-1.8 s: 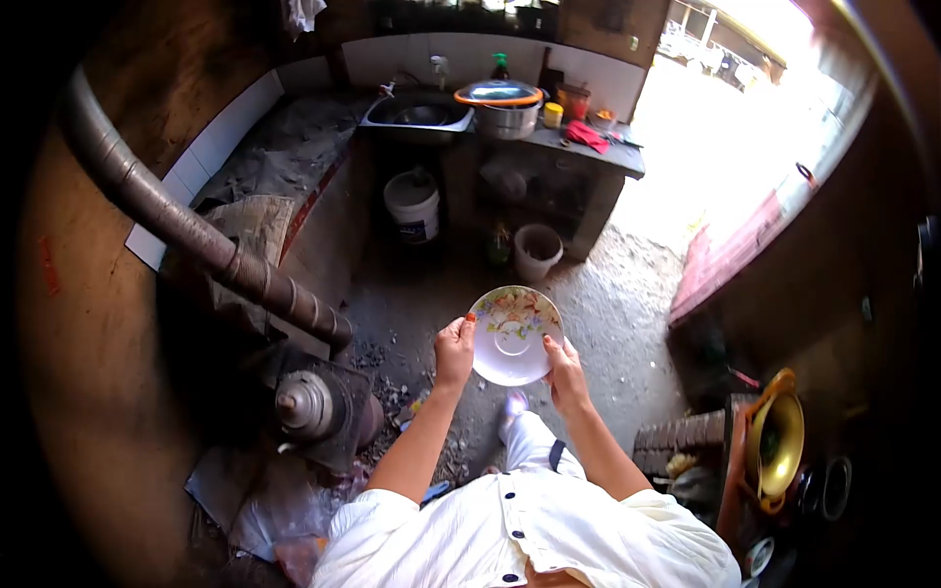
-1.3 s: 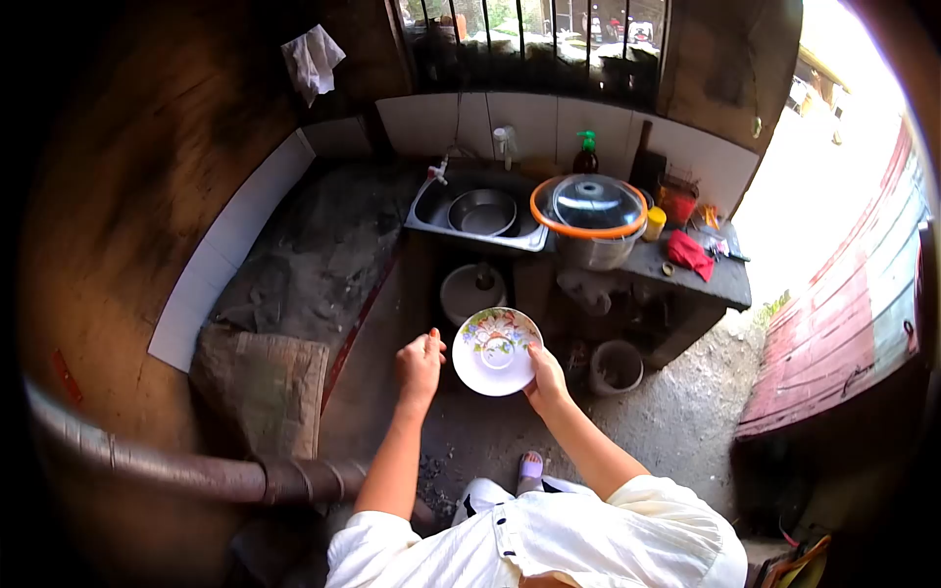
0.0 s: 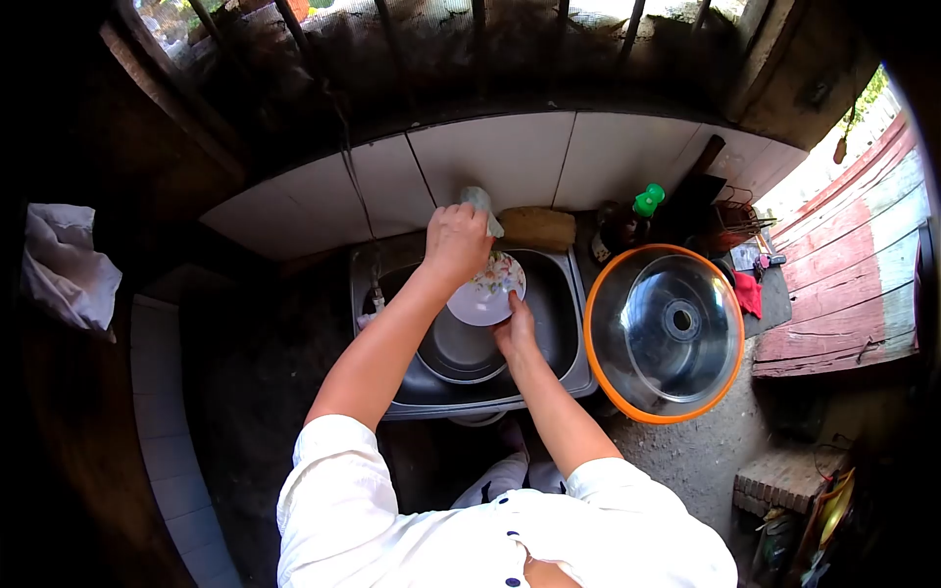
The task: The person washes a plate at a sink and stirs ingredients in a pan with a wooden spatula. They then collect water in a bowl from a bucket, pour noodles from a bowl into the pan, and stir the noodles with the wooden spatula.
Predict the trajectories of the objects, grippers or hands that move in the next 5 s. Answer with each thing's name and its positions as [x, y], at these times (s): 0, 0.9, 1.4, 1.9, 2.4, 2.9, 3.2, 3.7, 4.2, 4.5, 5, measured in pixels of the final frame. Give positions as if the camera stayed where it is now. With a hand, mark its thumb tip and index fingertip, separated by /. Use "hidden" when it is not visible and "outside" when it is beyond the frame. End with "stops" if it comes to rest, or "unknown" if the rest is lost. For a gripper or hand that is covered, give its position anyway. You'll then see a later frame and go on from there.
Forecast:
floral white plate: [488, 288] [481, 289] [489, 294] [490, 286] [488, 262] [498, 272] [513, 268] [508, 297] [507, 352] [620, 408] [782, 522]
left hand: [490, 238]/[480, 227] [511, 286]/[502, 261] [481, 283]/[460, 260] [487, 312]/[473, 285] [506, 318]/[509, 287] [480, 273]/[453, 258] [490, 295]/[456, 266] [488, 222]/[472, 211] [477, 239]/[465, 212] [440, 366]/[432, 334] [612, 450]/[600, 441]
right hand: [513, 293]/[508, 281] [515, 284]/[502, 275] [502, 299]/[500, 286] [514, 287]/[502, 278] [522, 264]/[505, 258] [517, 281]/[516, 264] [529, 273]/[532, 256] [539, 320]/[525, 291] [542, 373]/[524, 353] [625, 425]/[648, 394] [776, 532]/[774, 531]

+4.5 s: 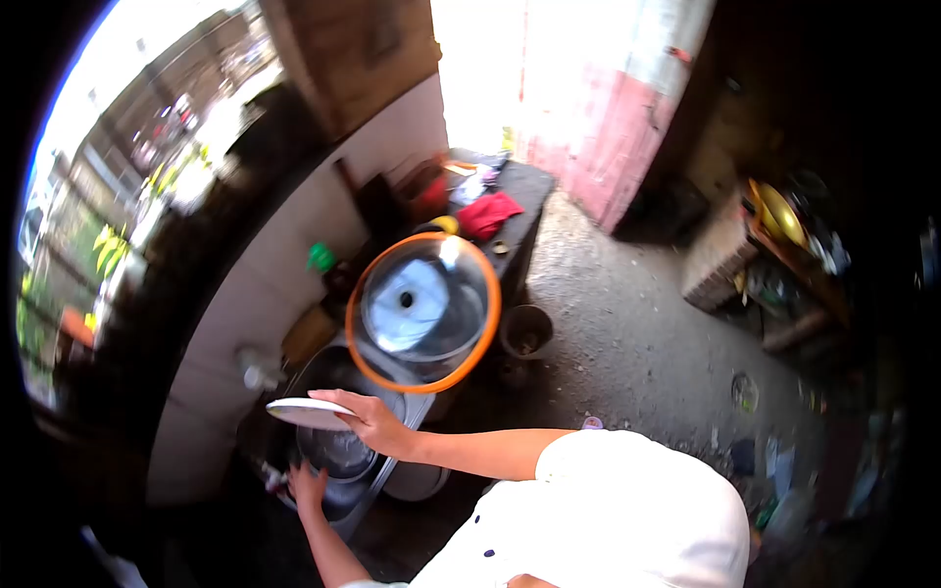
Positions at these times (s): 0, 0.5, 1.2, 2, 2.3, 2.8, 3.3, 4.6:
floral white plate: [312, 413] [716, 294] [785, 326] [774, 231] [770, 211] [768, 209] [764, 204] [793, 203]
wooden spatula: hidden [793, 242] [793, 242] [793, 242] [793, 236] [800, 226] [776, 223] [815, 204]
left hand: [326, 473]/[306, 460] [466, 422]/[454, 425] [666, 239]/[656, 225] [765, 220]/[765, 223] [764, 207]/[764, 209] [764, 208]/[764, 208] [759, 203]/[759, 203] [789, 206]/[789, 206]
right hand: [340, 417]/[316, 394] [722, 304]/[721, 305] [791, 331]/[791, 330] [808, 246]/[813, 239] [806, 250]/[805, 243] [813, 223]/[813, 225] [787, 222]/[786, 224] [826, 207]/[829, 205]

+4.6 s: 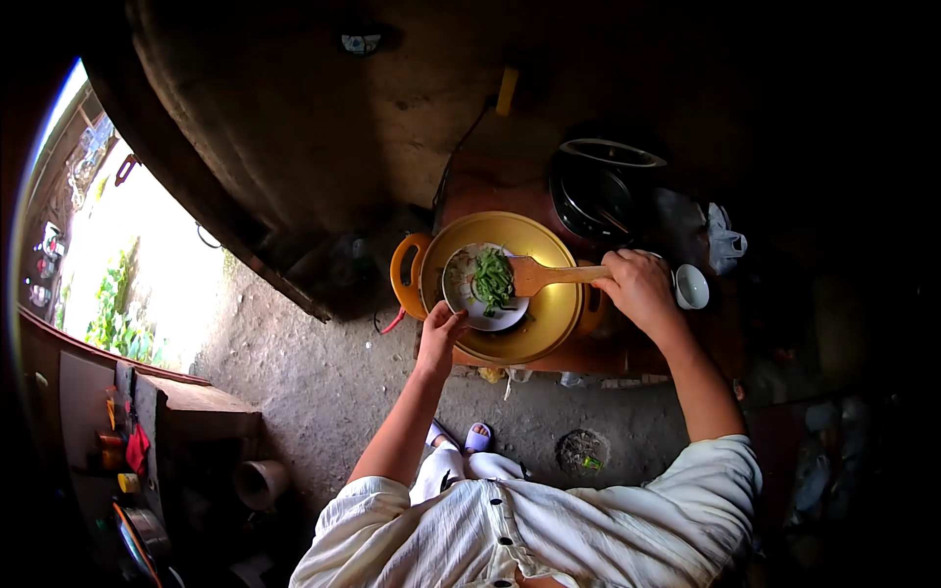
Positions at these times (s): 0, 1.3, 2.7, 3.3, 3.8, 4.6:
floral white plate: [485, 287] [406, 313] [388, 328] [435, 306] [457, 303] [398, 339]
wooden spatula: [559, 275] [557, 269] [497, 290] [521, 271] [517, 284] [501, 261]
left hand: [462, 310]/[467, 305] [384, 343]/[387, 333] [364, 359]/[367, 350] [414, 333]/[419, 325] [434, 329]/[438, 321] [378, 371]/[380, 361]
right hand: [600, 283]/[614, 273] [588, 267]/[594, 261] [522, 298]/[525, 296] [570, 288]/[576, 277] [579, 304]/[585, 298] [531, 257]/[530, 249]

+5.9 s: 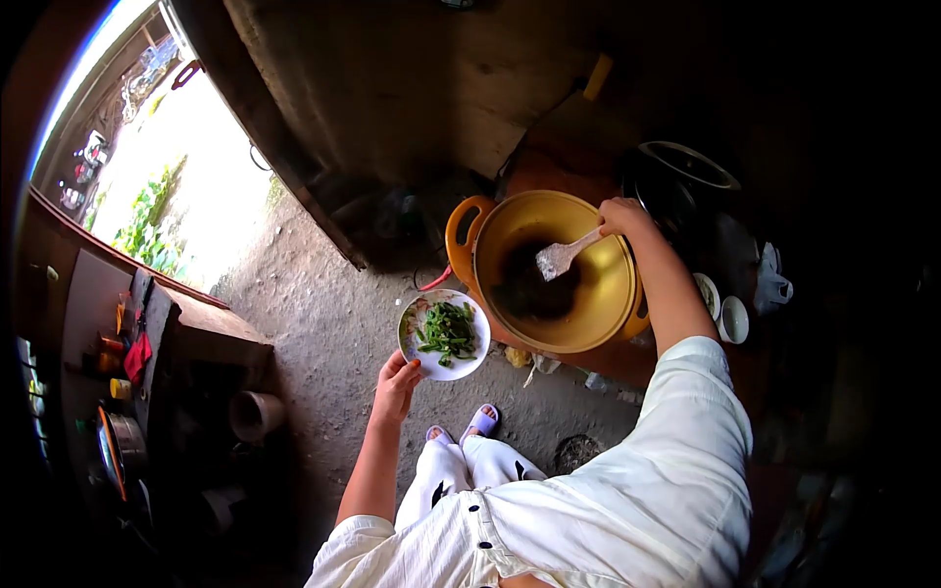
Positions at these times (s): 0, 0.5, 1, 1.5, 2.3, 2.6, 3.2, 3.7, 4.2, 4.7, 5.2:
floral white plate: [444, 334] [443, 334] [447, 331] [444, 325] [457, 339] [449, 341] [452, 340] [451, 346] [457, 351] stops
wooden spatula: [570, 250] [543, 274] [545, 282] [559, 281] [515, 328] [612, 298] [570, 281] [558, 291] [535, 298] [600, 293] [589, 293]
left hand: [415, 361]/[418, 350] [417, 355]/[420, 348] [420, 353]/[424, 346] [414, 349]/[419, 340] [430, 362]/[436, 353] [425, 369]/[429, 358] [434, 372]/[434, 361] [433, 382]/[432, 368] [441, 384]/[440, 373] stops
right hand: [605, 234]/[603, 226] [581, 260]/[578, 253] [587, 270]/[584, 265] [606, 279]/[602, 279] [595, 340]/[597, 328] [650, 292]/[653, 287] [618, 275]/[619, 271] [612, 278]/[607, 278] [563, 292]/[564, 287] [639, 269]/[637, 268] [627, 271]/[623, 266]

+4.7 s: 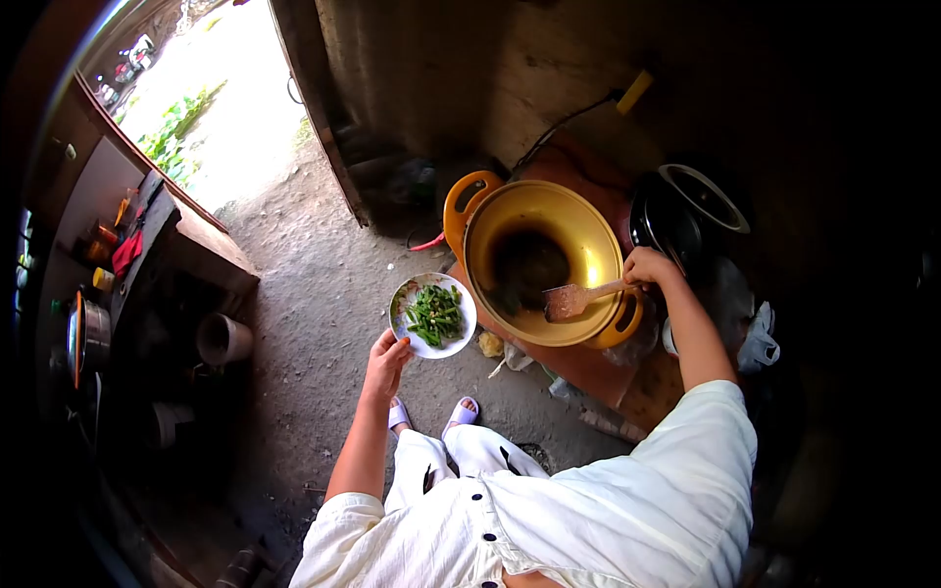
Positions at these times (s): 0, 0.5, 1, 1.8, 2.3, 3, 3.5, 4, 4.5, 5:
floral white plate: [432, 315] [436, 312] [435, 310] [432, 307] [426, 308] [469, 343] [622, 414] [665, 406] stops
wooden spatula: [585, 295] [574, 292] [535, 268] [496, 272] [481, 278] [542, 366] [647, 444] [682, 447] [689, 425] [686, 415]
left hand: [406, 338]/[409, 328] [407, 335]/[411, 325] [407, 333]/[411, 323] [405, 329]/[409, 320] [396, 330]/[400, 319] [431, 356]/[441, 350] [594, 422]/[600, 421] [650, 412]/[648, 411] [651, 404]/[648, 403] [642, 378]/[637, 385]
right hand: [629, 281]/[628, 280] [617, 280]/[614, 275] [577, 252]/[574, 254] [545, 248]/[547, 244] [549, 270]/[554, 274] [603, 403]/[609, 402] [662, 492]/[664, 491] [677, 486]/[678, 482] [699, 455]/[705, 454] [702, 440]/[708, 431]

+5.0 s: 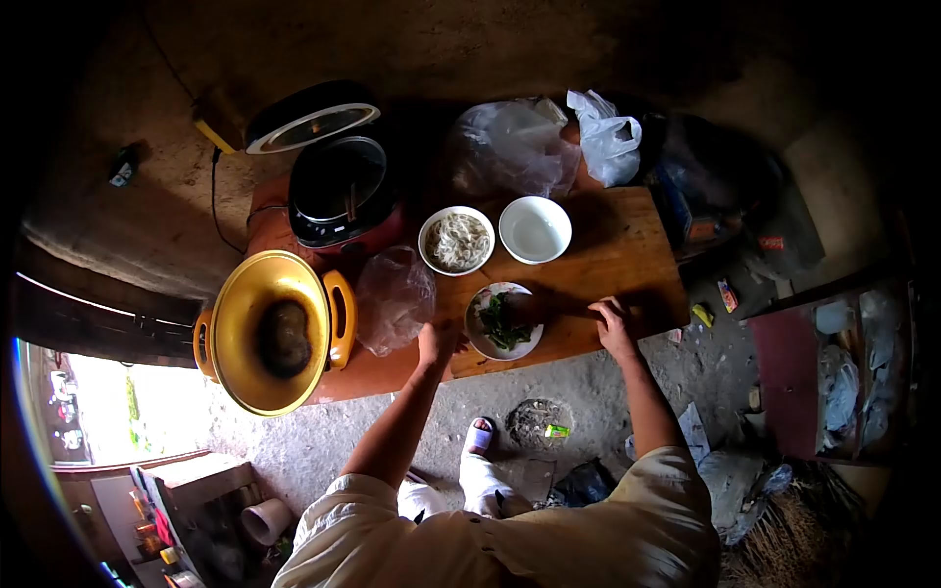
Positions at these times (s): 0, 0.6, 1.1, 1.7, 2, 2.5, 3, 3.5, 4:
empty white bowl: [534, 229] [535, 228] [565, 264] [316, 526] [245, 571] outside outside outside outside
left hand: [458, 324]/[462, 334] [470, 370]/[477, 370] [423, 418]/[431, 418] [283, 561]/[286, 554] outside outside outside outside outside
right hand: [602, 320]/[595, 308] [552, 247]/[545, 254] [574, 297]/[566, 281] [331, 542]/[330, 530] [249, 581]/[255, 580] outside outside outside outside

